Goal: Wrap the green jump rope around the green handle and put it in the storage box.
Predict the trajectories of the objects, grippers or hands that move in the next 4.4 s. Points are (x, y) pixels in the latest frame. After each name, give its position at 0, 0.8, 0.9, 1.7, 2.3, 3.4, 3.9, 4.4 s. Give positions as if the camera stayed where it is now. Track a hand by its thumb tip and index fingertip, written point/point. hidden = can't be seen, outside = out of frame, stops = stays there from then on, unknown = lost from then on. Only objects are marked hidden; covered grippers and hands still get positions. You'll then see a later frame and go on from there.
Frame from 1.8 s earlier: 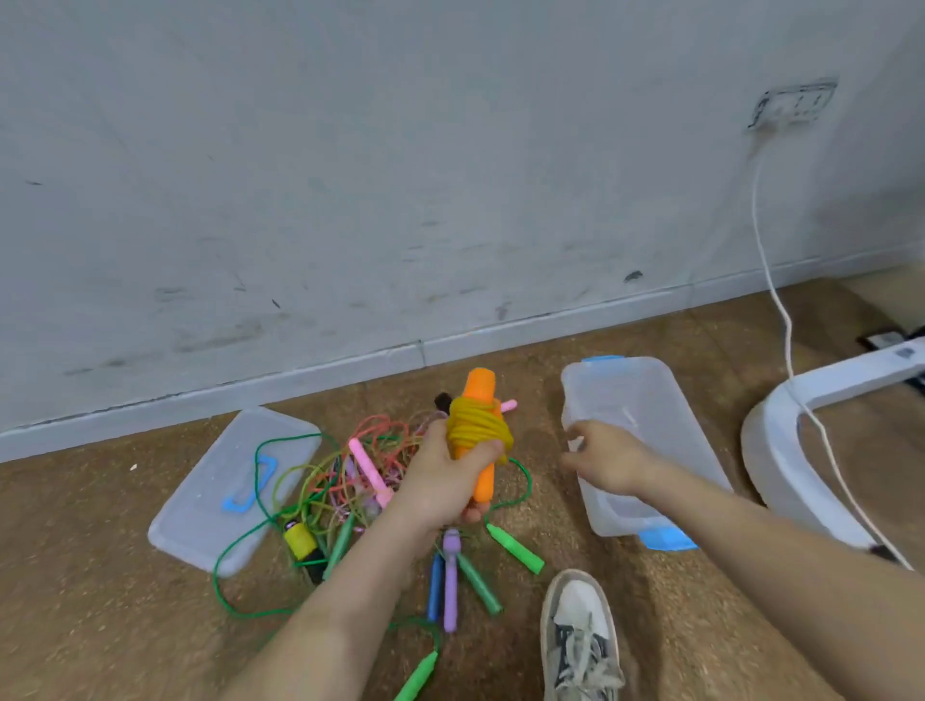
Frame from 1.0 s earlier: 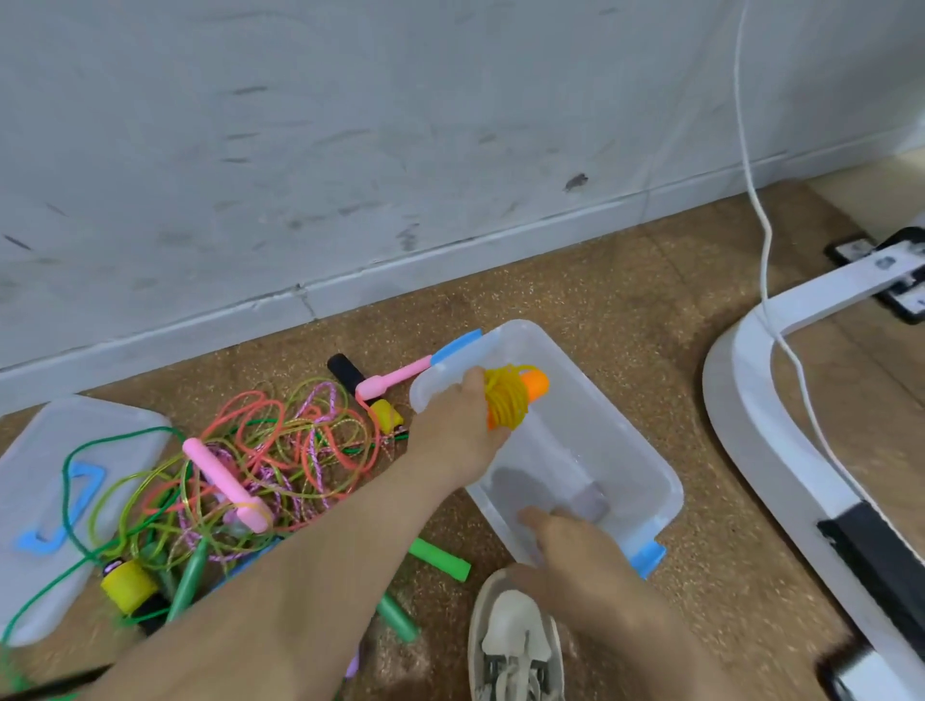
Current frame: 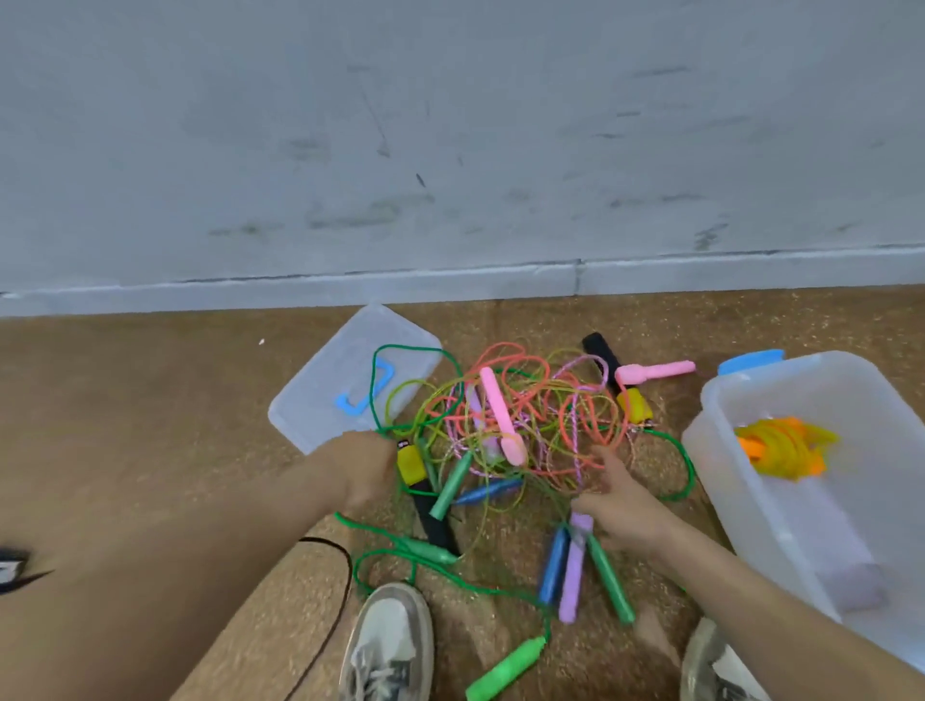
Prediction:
lime jump rope with green handles: (452, 481) (245, 408) (25, 586) (236, 620) (261, 566) outside hidden hidden
tangle of multicolored jump ropes: (520, 422) (365, 419) (304, 463) (315, 579) (355, 556) (338, 694) outside (350, 642)
left hand: (381, 473)/(377, 472) (417, 220)/(396, 216) (337, 157)/(334, 223) unknown

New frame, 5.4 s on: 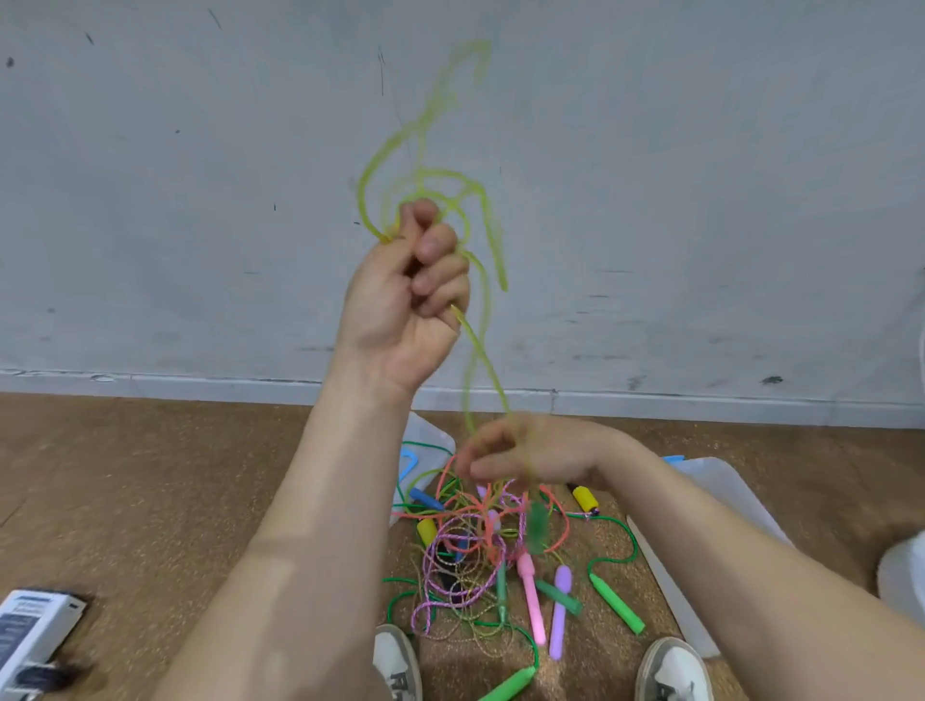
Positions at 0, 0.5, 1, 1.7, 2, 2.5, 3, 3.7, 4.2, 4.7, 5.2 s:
lime jump rope with green handles: (462, 296) (483, 366) (496, 436) (554, 360) (523, 394) (477, 415) (476, 362) (507, 356) (526, 367) (517, 379) (539, 333)
left hand: (417, 214)/(424, 215) (464, 368)/(447, 389) (438, 249)/(456, 269) (363, 287)/(380, 319) (532, 329)/(530, 366) (525, 368)/(534, 388) (487, 332)/(500, 354) (490, 308)/(515, 332) (517, 328)/(519, 363) (529, 342)/(522, 384) (498, 320)/(503, 332)
right hand: (470, 473)/(457, 474) (532, 287)/(530, 311) (493, 324)/(459, 349) (540, 325)/(539, 354) (508, 333)/(481, 339) (561, 306)/(533, 305) (554, 317)/(539, 351) (495, 348)/(483, 325) (518, 391)/(497, 334) (499, 402)/(512, 399) (513, 357)/(520, 374)

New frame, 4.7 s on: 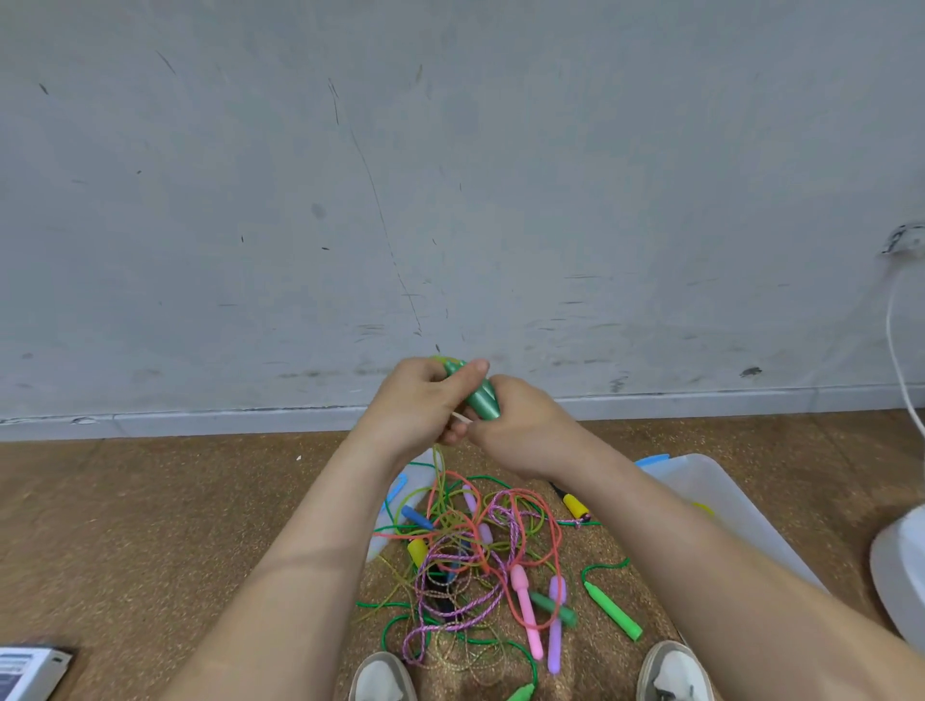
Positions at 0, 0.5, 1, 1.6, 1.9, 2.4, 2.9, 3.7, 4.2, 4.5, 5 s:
lime jump rope with green handles: (476, 395) (486, 350) (479, 355) (499, 407) (495, 407) (454, 423) (501, 364) (491, 455) (490, 386) (541, 338) (496, 453)
left hand: (483, 358)/(481, 400) (450, 339)/(456, 350) (447, 372)/(430, 408) (489, 408)/(471, 420) (501, 411)/(478, 417) (486, 373)/(451, 412) (479, 352)/(485, 384) (502, 421)/(499, 412) (477, 385)/(495, 391) (490, 386)/(513, 403) (500, 416)/(496, 409)
right hand: (460, 419)/(474, 415) (458, 376)/(464, 392) (460, 358)/(476, 382) (475, 423)/(497, 395) (458, 427)/(473, 418) (455, 448)/(470, 473) (487, 383)/(492, 409) (496, 479)/(516, 476) (486, 422)/(506, 435) (524, 369)/(536, 381) (507, 489)/(534, 476)

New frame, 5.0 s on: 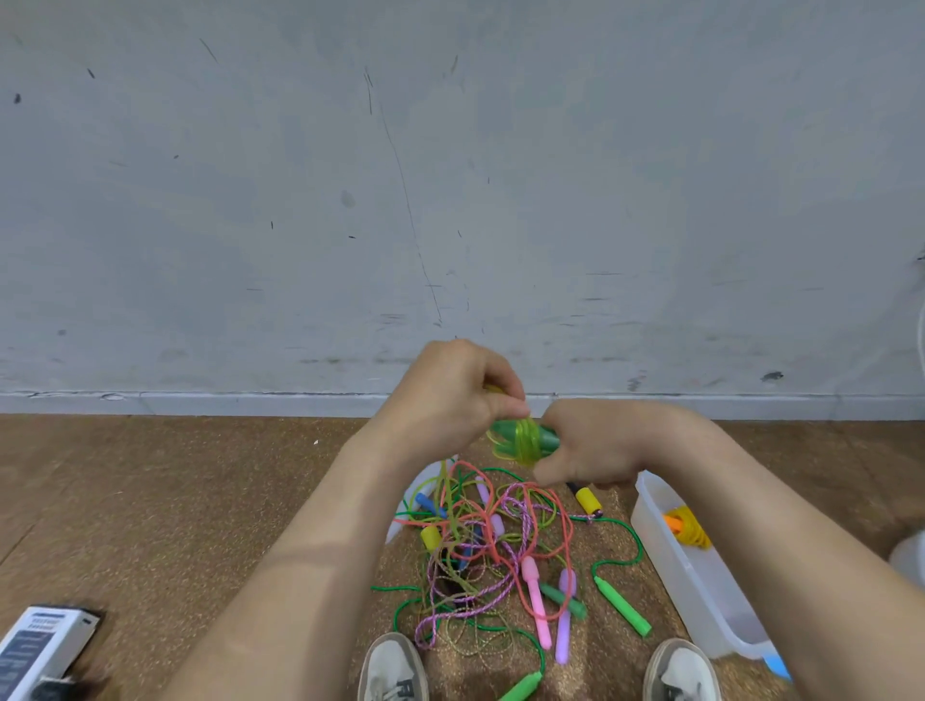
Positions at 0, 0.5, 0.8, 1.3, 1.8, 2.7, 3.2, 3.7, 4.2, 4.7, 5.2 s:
lime jump rope with green handles: (523, 441) (518, 419) (540, 348) (540, 376) (519, 444) (474, 406) (486, 371) (528, 364) (523, 428) (542, 344) (542, 368)
left hand: (528, 405)/(525, 398) (532, 369)/(514, 413) (517, 353)/(530, 365) (531, 378)/(524, 382) (529, 418)/(528, 409) (478, 370)/(470, 363) (496, 324)/(481, 353) (507, 374)/(508, 374) (511, 417)/(509, 401) (508, 341)/(511, 375) (541, 401)/(548, 400)
right hand: (532, 477)/(559, 465) (522, 469)/(552, 452) (509, 406)/(525, 404) (539, 423)/(560, 410) (543, 485)/(552, 461) (488, 408)/(490, 399) (469, 398)/(482, 399) (530, 405)/(542, 393) (546, 446)/(547, 431) (522, 410)/(551, 386) (555, 405)/(567, 400)

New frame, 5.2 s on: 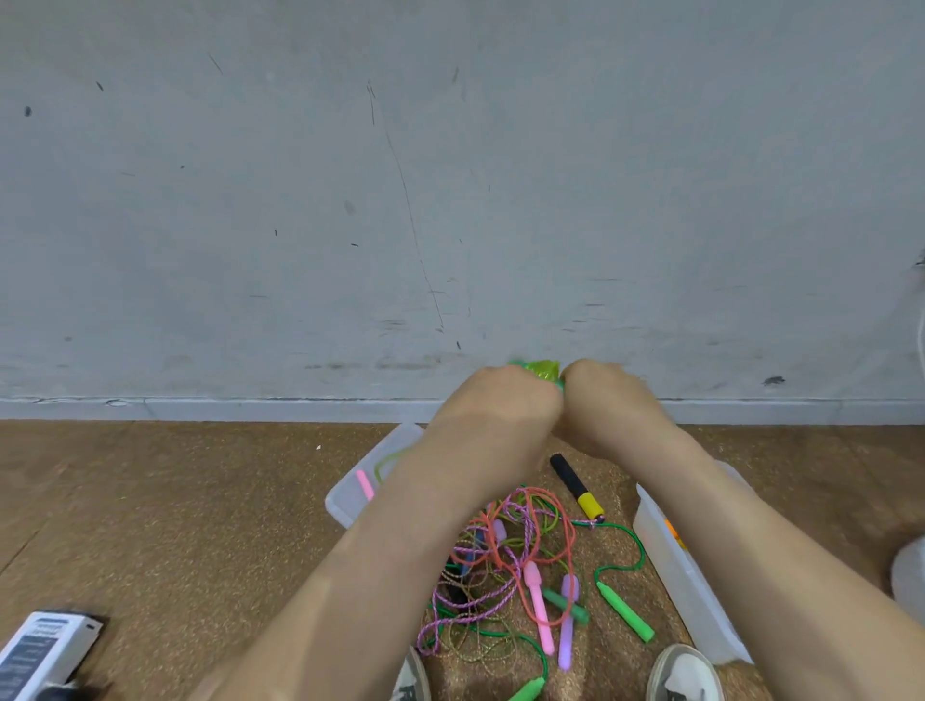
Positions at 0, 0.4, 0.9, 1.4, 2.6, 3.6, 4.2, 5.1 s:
lime jump rope with green handles: (542, 373) (496, 444) (484, 397) (503, 346) (498, 428) (543, 359) (507, 375) (496, 377)
left hand: (542, 406)/(549, 405) (525, 422)/(504, 408) (494, 352)/(490, 386) (490, 391)/(495, 394) (521, 387)/(516, 387) (487, 334)/(473, 317) (458, 319)/(463, 302) (445, 308)/(429, 284)
right hand: (555, 409)/(568, 405) (531, 433)/(520, 417) (486, 414)/(496, 410) (459, 369)/(488, 354) (455, 435)/(466, 441) (546, 321)/(514, 336) (516, 343)/(486, 354) (504, 348)/(487, 362)

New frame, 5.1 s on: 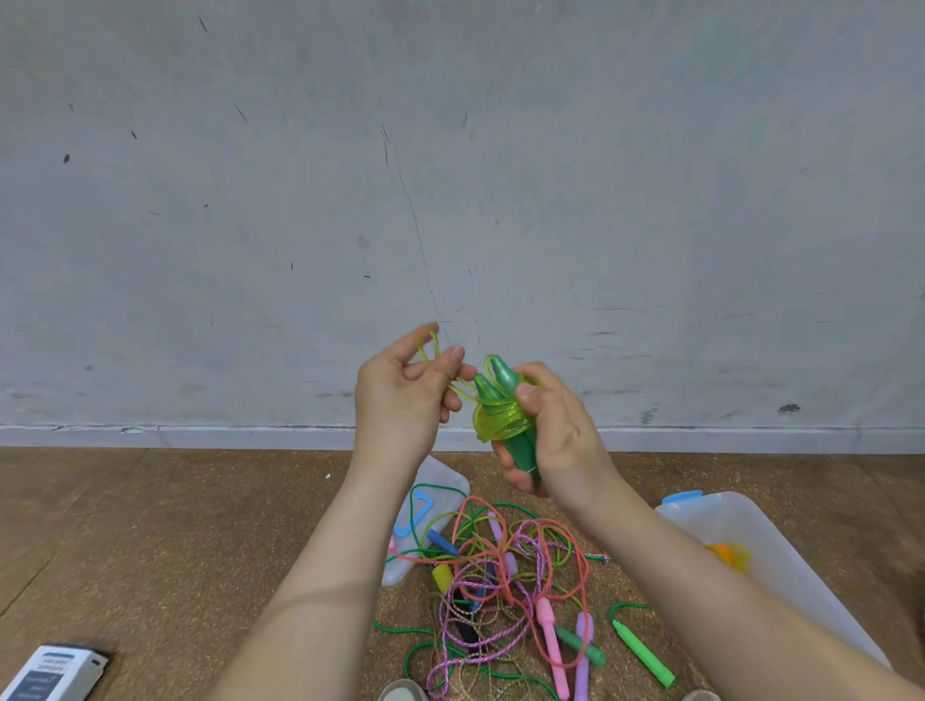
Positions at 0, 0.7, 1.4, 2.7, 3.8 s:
lime jump rope with green handles: (506, 413) (507, 411) (528, 398) (534, 401) (557, 388)
left hand: (456, 346)/(440, 322) (457, 357)/(475, 325) (490, 341)/(504, 316) (498, 370)/(503, 349) (513, 368)/(524, 364)
right hand: (514, 385)/(497, 398) (523, 382)/(491, 399) (537, 370)/(486, 377) (541, 365)/(520, 381) (533, 384)/(546, 378)

